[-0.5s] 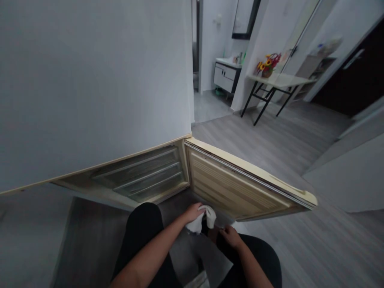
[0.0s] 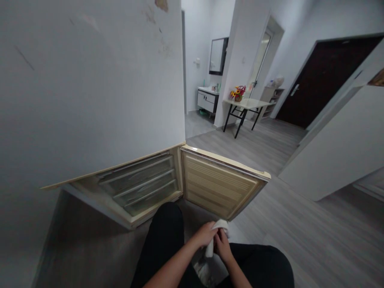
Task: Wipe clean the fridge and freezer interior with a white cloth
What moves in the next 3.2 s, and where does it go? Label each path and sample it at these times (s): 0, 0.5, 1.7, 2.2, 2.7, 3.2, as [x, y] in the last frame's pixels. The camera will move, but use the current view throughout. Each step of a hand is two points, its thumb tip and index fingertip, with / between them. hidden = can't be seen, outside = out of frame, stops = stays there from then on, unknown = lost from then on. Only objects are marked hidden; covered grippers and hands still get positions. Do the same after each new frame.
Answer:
white cloth: [216, 233] [199, 223] [213, 228] [200, 226] [204, 239] [191, 236]
left hand: [216, 229]/[218, 229] [209, 224]/[212, 222] [208, 243]/[210, 241] [199, 215]/[202, 216] [197, 212]/[196, 213] [215, 234]/[214, 234]

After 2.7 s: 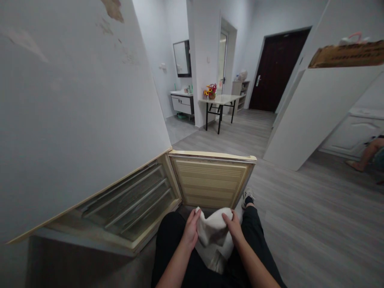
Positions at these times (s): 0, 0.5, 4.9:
white cloth: [214, 232] [201, 234] [213, 169]
left hand: [201, 210]/[200, 212] [222, 224]/[222, 224] [203, 152]/[196, 155]

